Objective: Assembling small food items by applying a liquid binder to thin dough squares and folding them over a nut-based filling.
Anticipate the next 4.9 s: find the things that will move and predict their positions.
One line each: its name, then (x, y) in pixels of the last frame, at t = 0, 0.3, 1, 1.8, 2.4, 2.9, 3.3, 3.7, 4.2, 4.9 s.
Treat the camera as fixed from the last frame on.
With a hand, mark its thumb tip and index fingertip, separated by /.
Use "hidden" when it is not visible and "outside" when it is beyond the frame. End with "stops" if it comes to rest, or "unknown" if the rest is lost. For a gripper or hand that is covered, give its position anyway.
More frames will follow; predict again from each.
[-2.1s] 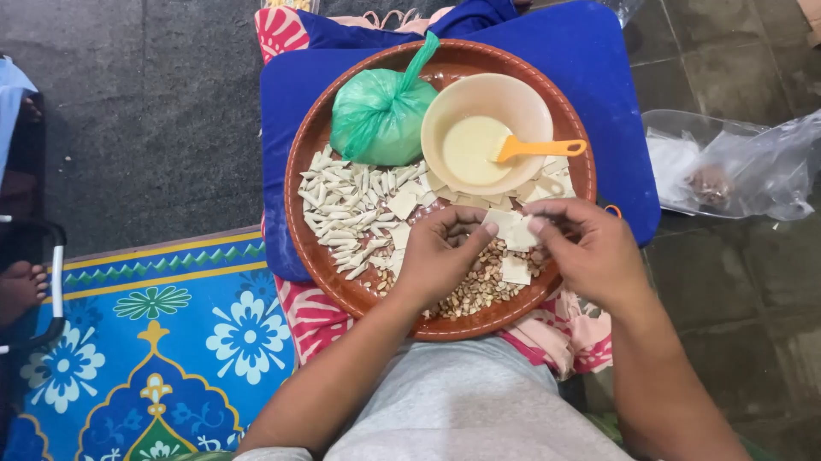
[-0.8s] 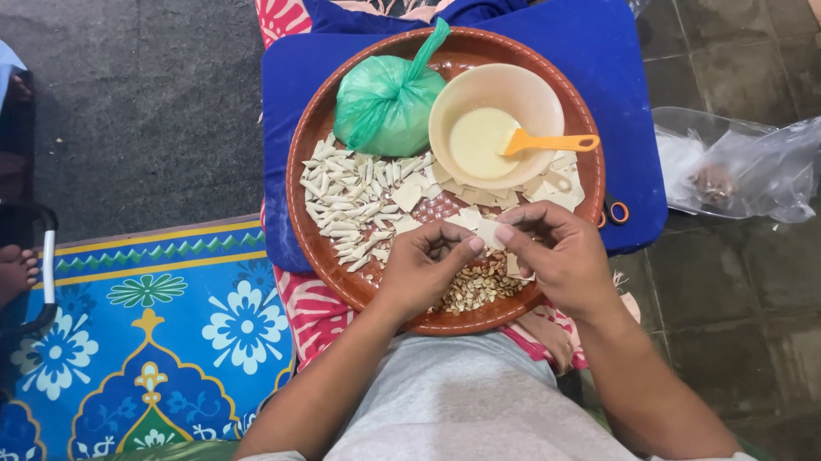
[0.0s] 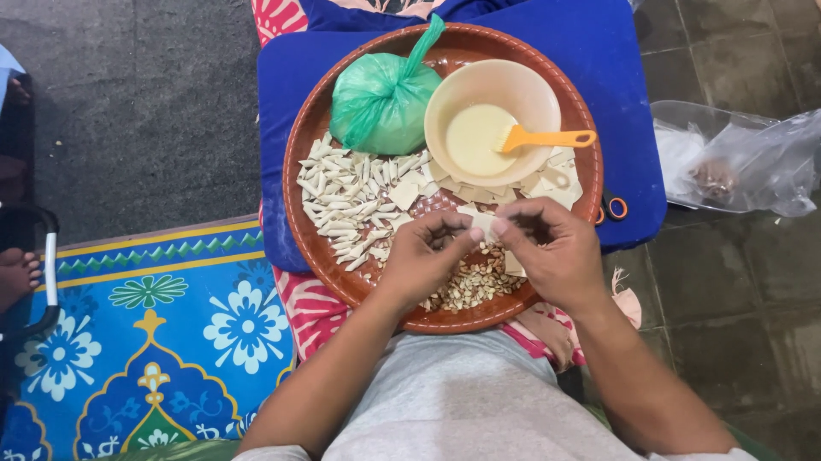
thin dough square: (485, 227) (448, 169) (455, 136) (480, 110) (454, 121) (378, 187) (353, 211) (366, 216) (371, 229) (313, 210)
plastic bowl of binder: (491, 123) (491, 123) (486, 124) (508, 96) (501, 98) stops
pile of dough squares: (495, 192) (495, 192) (495, 192) (476, 204) (461, 206) (443, 207) (433, 203) (436, 196) stops
left hand: (478, 239)/(474, 231) (439, 177)/(437, 166) (442, 139)/(441, 133) (467, 118)/(466, 113) (444, 128)/(442, 126) (369, 193)/(363, 185) (342, 216)/(338, 210) (356, 222)/(352, 216) (365, 233)/(359, 226) (304, 214)/(298, 209)
right hand: (491, 226)/(498, 213) (585, 157)/(648, 123) (519, 176)/(522, 169) (522, 188)/(545, 146) (505, 227)/(510, 181) (512, 240)/(508, 189) (508, 266)/(491, 212) (504, 210)/(498, 181) (487, 259)/(480, 241) (413, 273)/(399, 254)

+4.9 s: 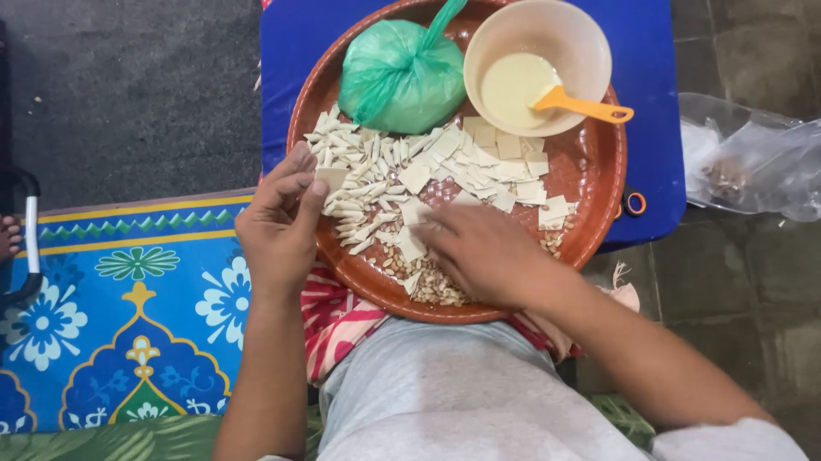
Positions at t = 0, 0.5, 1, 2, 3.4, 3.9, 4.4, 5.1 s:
thin dough square: (331, 179) (362, 182) (407, 196) (402, 200) (358, 197) (374, 203) (376, 190) (345, 194)
pile of dough squares: (485, 166) (472, 175) (464, 184) (462, 179) (472, 175) (473, 177) (500, 176) (509, 177)
left hand: (321, 183)/(315, 177) (352, 187)/(350, 180) (400, 204)/(397, 194) (395, 206)/(392, 198) (348, 203)/(346, 199) (366, 210)/(362, 204) (368, 196)/(364, 189) (337, 200)/(333, 194)
right hand: (433, 252)/(417, 231) (481, 223)/(472, 184) (464, 190)/(460, 146) (471, 207)/(472, 191) (471, 232)/(464, 214) (493, 222)/(490, 200) (405, 168)/(409, 171) (413, 187)/(407, 183)

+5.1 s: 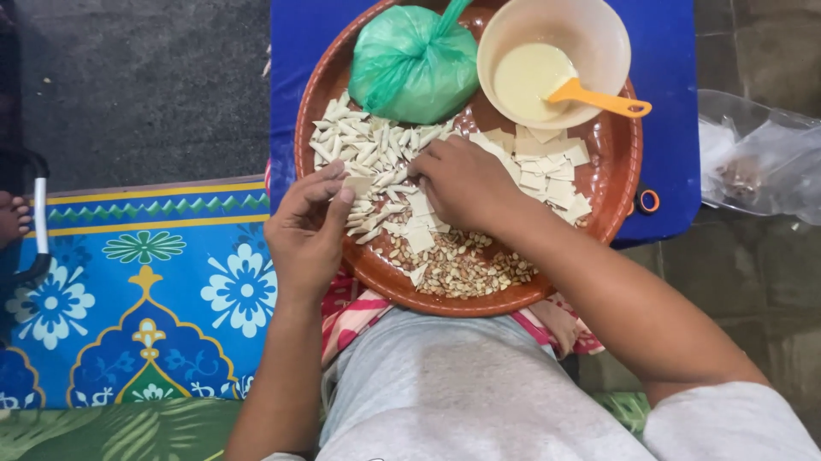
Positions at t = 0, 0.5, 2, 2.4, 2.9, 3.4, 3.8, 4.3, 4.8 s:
thin dough square: (358, 186) (364, 187) (376, 196) (371, 203) (366, 205) (372, 208) (406, 207) (449, 214) (456, 214)
pile of dough squares: (523, 173) (492, 173) (484, 213) (470, 223) (473, 224) (468, 215) (494, 196) (525, 190) (561, 216)
left hand: (350, 192)/(346, 185) (357, 194)/(351, 187) (369, 202)/(365, 195) (364, 208)/(361, 201) (359, 211)/(355, 204) (363, 213)/(360, 204) (398, 214)/(393, 207) (443, 216)/(440, 209) (444, 222)/(445, 214)
right hand: (425, 180)/(420, 176) (504, 208)/(492, 181) (474, 158)/(478, 147) (442, 163)/(451, 153) (437, 166)/(443, 146) (457, 190)/(452, 165) (513, 201)/(508, 161) (553, 211)/(549, 183) (603, 199)/(607, 182)

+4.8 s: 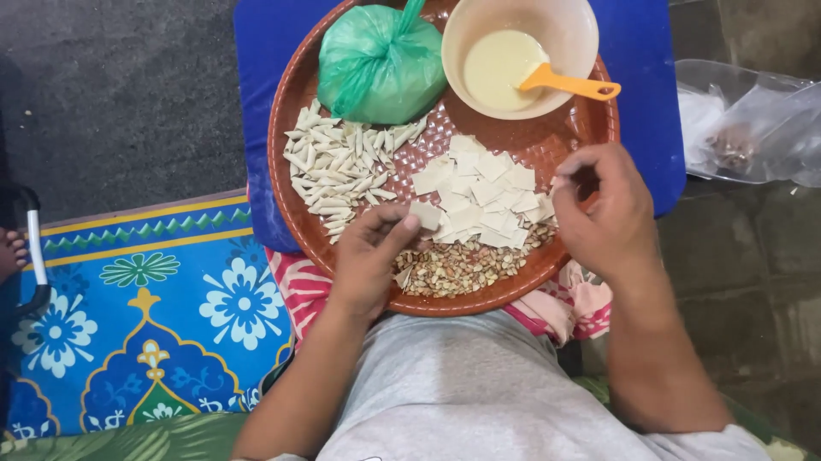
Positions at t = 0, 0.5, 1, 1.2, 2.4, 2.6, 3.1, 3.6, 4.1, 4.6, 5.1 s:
thin dough square: (425, 215) (463, 163) (473, 103) (476, 101) (465, 127) (472, 113) (489, 122) (489, 119) stops
plastic bowl of binder: (520, 49) (520, 49) (521, 61) (521, 57) (510, 118) stops
orange pastry brush: (566, 85) (559, 92) (551, 82) (556, 83) (557, 125) (570, 126) (567, 131) (548, 141) (547, 145) (545, 148) (545, 151)
left hand: (413, 224)/(415, 216) (452, 178)/(448, 161) (463, 99)/(456, 102) (463, 98)/(459, 95) (448, 127)/(448, 118) (457, 116)/(460, 102) (470, 123)/(465, 91) (470, 123)/(458, 84) (470, 121)/(461, 77) stops
right hand: (568, 187)/(569, 170) (582, 96)/(605, 63) (556, 85)/(555, 63) (561, 93)/(557, 70) (586, 141)/(564, 122) (605, 142)/(582, 120) (613, 149)/(586, 126) (585, 158)/(562, 140) (570, 159)/(553, 140) (563, 166)/(544, 147) (567, 166)/(560, 152)

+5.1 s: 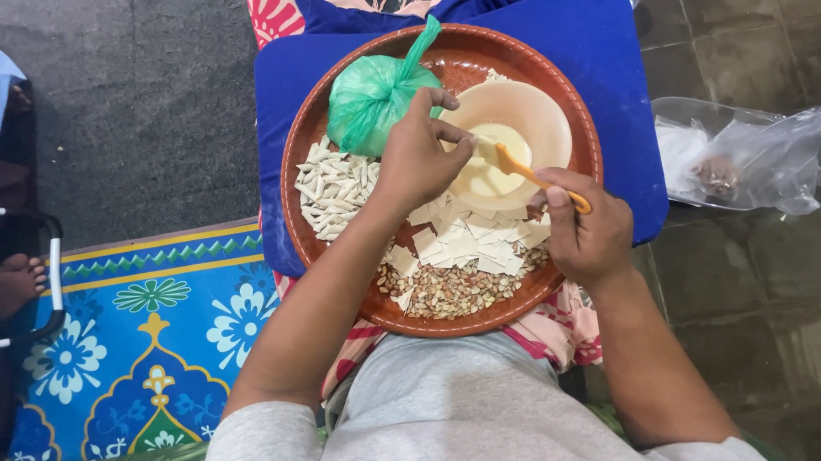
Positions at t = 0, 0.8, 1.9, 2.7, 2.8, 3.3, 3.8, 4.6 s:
orange pastry brush: (534, 175) (526, 176) (534, 172) (539, 170) (530, 175) (544, 174) (538, 170) (560, 157)
right hand: (553, 189)/(546, 176) (543, 189)/(526, 175) (556, 181)/(536, 169) (561, 180)/(542, 168) (546, 182)/(532, 172) (565, 178)/(545, 169) (568, 173)/(549, 166) (586, 171)/(571, 152)

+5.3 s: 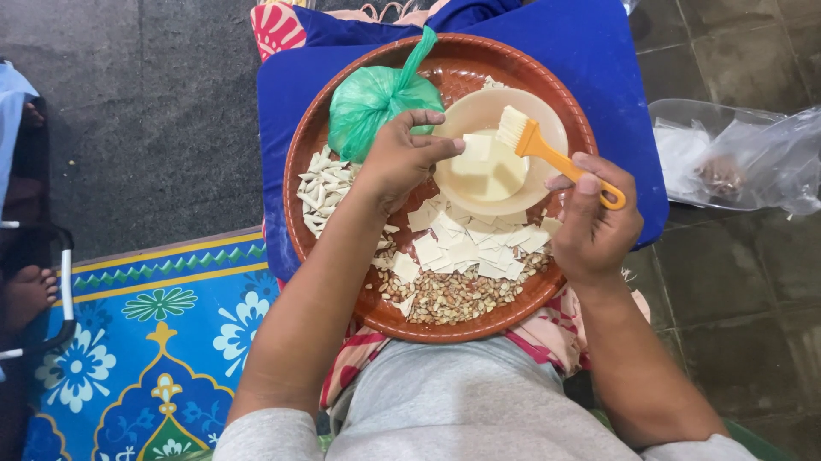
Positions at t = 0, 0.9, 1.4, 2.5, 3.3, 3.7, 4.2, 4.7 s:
thin dough square: (476, 147) (484, 162) (481, 164) hidden (471, 147) (441, 169) hidden hidden
left hand: (461, 146)/(441, 119) (466, 158)/(452, 131) (467, 159)/(452, 130) (473, 150)/(459, 162) (453, 147)/(431, 116) (420, 175)/(410, 159) (391, 204)/(378, 203) (396, 250)/(395, 232)
right hand: (593, 178)/(577, 158) (593, 166)/(570, 152) (594, 170)/(570, 158) (593, 154)/(578, 146) (563, 162)/(573, 146) (542, 344)/(549, 299) (602, 367)/(618, 359) (530, 228)/(520, 215)

